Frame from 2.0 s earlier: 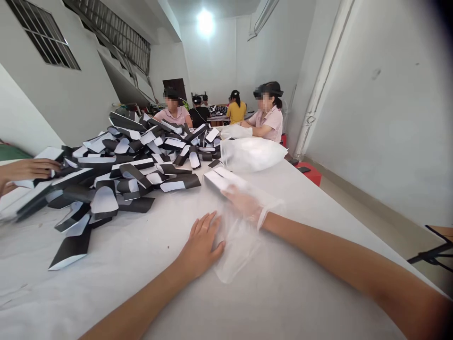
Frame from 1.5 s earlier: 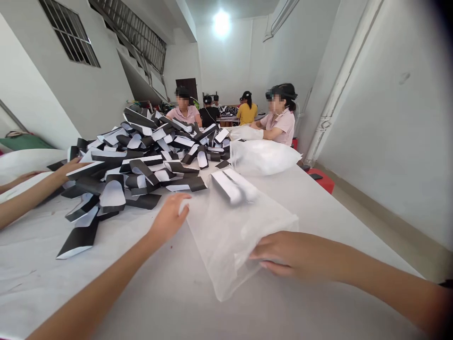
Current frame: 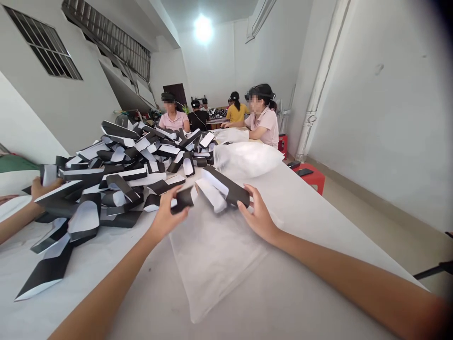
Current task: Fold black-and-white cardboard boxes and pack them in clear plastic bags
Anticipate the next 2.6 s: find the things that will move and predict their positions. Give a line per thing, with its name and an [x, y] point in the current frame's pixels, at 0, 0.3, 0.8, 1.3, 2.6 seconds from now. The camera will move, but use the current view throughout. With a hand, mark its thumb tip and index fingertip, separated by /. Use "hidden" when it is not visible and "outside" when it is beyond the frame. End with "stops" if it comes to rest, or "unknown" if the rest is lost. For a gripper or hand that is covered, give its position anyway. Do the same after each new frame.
black-and-white folded cardboard piece: [226, 187] [226, 188] [219, 202] [218, 200] [195, 227]
black-and-white folded cardboard piece: [184, 198] [189, 247] [206, 244] [184, 243] [192, 244]
left hand: [187, 207]/[183, 186] [168, 242]/[185, 241] [201, 284]/[222, 269] [147, 252]/[151, 231] [165, 237]/[167, 217]
right hand: [240, 202]/[243, 186] [239, 204]/[240, 189] [234, 217]/[230, 200] [235, 218]/[231, 194] [220, 254]/[206, 231]

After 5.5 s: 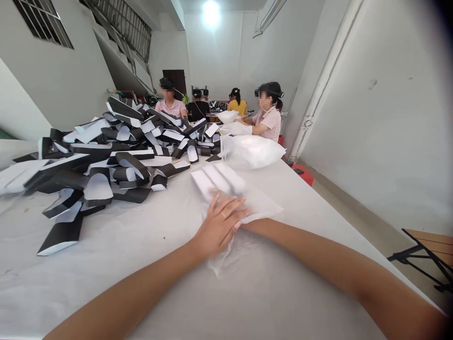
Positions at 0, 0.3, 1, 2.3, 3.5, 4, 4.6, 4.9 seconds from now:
clear plastic bag: [230, 212] [225, 205] [229, 203] stops
black-and-white folded cardboard piece: [173, 170] [173, 170] [173, 165] [190, 204] [205, 192] [219, 218] [212, 212] [213, 217]
black-and-white folded cardboard piece: hidden hidden hidden [223, 196] [261, 144] [235, 176] [213, 200] [212, 205]
left hand: [237, 224]/[252, 212] [215, 201]/[224, 188] [170, 172]/[159, 166] [190, 215]/[187, 187] [191, 207]/[188, 190] [199, 223]/[201, 203] [197, 217]/[196, 198] [197, 219]/[193, 196]

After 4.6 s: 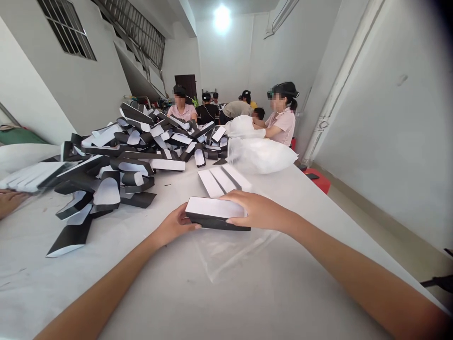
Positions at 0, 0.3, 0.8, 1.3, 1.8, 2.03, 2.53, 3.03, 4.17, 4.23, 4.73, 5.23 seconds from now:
clear plastic bag: [234, 236] [234, 236] [234, 236] [234, 236] [232, 225] [227, 219] [227, 209] [240, 221] [214, 203] [213, 202] [210, 207] [212, 211]
black-and-white folded cardboard piece: [216, 223] [217, 227] [215, 227] [215, 230] [262, 204] [297, 237] [319, 275] hidden hidden hidden hidden hidden
black-and-white folded cardboard piece: [217, 209] [217, 214] [216, 213] [215, 216] [267, 191] [305, 222] [328, 260] [228, 224] [214, 212] [214, 213] [199, 208] [189, 196]
left hand: [201, 226]/[201, 205] [200, 228]/[198, 203] [199, 224]/[198, 200] [199, 223]/[199, 202] [222, 239]/[214, 245] [233, 241]/[224, 251] [239, 223]/[228, 237] [246, 227]/[235, 242] [234, 225]/[224, 237] [233, 224]/[224, 236] [237, 234]/[225, 244] [230, 220]/[233, 223]
right hand: [229, 218]/[219, 202] [232, 225]/[221, 211] [228, 222]/[217, 210] [242, 234]/[231, 218] [285, 220]/[281, 199] [334, 259]/[326, 229] [374, 322]/[358, 273] [252, 267]/[241, 240] [234, 251]/[222, 240] [242, 254]/[227, 237] [219, 240]/[212, 239] [227, 267]/[212, 257]

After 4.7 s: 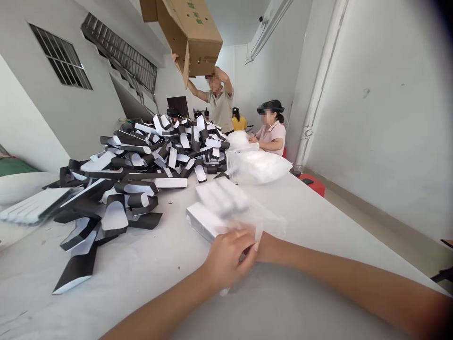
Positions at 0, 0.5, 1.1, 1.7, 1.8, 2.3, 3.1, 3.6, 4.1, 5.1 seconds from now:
clear plastic bag: [232, 219] [231, 224] [220, 230] [221, 231] [222, 231] [220, 232] [225, 227] [225, 228] [224, 225] [227, 243]
black-and-white folded box pair: [235, 195] [235, 195] [236, 194] [243, 194] [244, 194] [247, 203] stops
black-and-white folded box pair: [222, 198] [222, 198] [222, 197] [230, 196] [231, 196] [236, 207] stops
black-and-white folded cardboard piece: [208, 199] [208, 199] [213, 200] [219, 198] [220, 197] [221, 209] stops
black-and-white folded cardboard piece: [210, 223] [202, 211] [197, 206] [205, 202] [206, 202] [204, 206] [209, 214] stops
left hand: [252, 245]/[243, 257] [243, 232]/[246, 235] [207, 258]/[214, 240] [170, 277]/[188, 259] [174, 277]/[191, 257] [188, 225]/[184, 223] [221, 263]/[222, 236] [192, 287]/[191, 290] [188, 286]/[183, 282] [186, 270]/[194, 247]
right hand: [234, 254]/[227, 254] [247, 280]/[231, 272] [266, 233]/[251, 236] [280, 250]/[254, 238] [283, 252]/[255, 238] [258, 237]/[248, 222] [260, 275]/[238, 243] [261, 257]/[261, 260] [264, 236]/[261, 241] [274, 236]/[260, 237]

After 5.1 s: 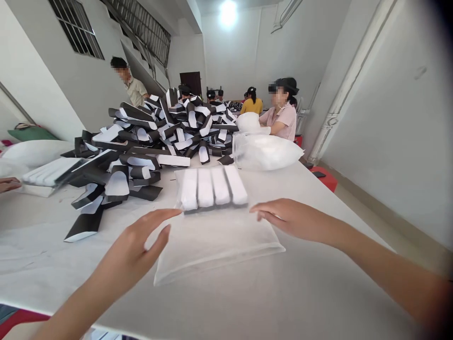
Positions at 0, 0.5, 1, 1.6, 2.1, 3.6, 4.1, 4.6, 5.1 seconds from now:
clear plastic bag: [216, 219] [211, 209] [216, 213] [215, 209] [214, 207] [214, 200] [216, 200] [215, 199] [214, 197]
left hand: [172, 237]/[184, 219] [195, 247]/[207, 225] [143, 259]/[155, 227] [175, 249]/[180, 251] [176, 236]/[171, 242] [176, 225]/[176, 224] [214, 246]/[219, 221] [183, 250]/[189, 224] [210, 216]/[208, 223]
right hand: [264, 218]/[250, 218] [247, 250]/[229, 218] [281, 229]/[267, 204] [262, 230]/[260, 234] [258, 221]/[252, 216] [256, 211]/[251, 207] [224, 245]/[218, 220] [261, 238]/[251, 213] [225, 213]/[227, 216]

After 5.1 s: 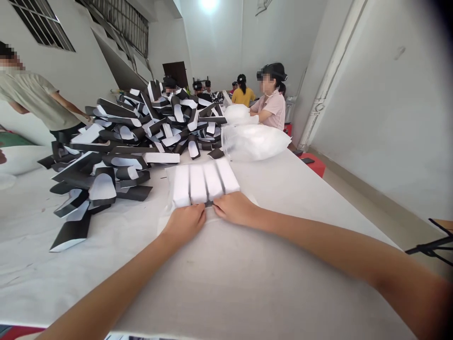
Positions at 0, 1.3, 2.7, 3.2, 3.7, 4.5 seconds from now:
bundle of plastic bags: [256, 143] [256, 143] [256, 143] [256, 146] [270, 152] [277, 144]
left hand: [202, 211]/[200, 218] [162, 222]/[165, 224] unknown
right hand: [217, 207]/[220, 210] [249, 204]/[247, 208] [250, 166]/[245, 168] [260, 169]/[255, 164] [290, 149]/[290, 139] [274, 172]/[266, 159]

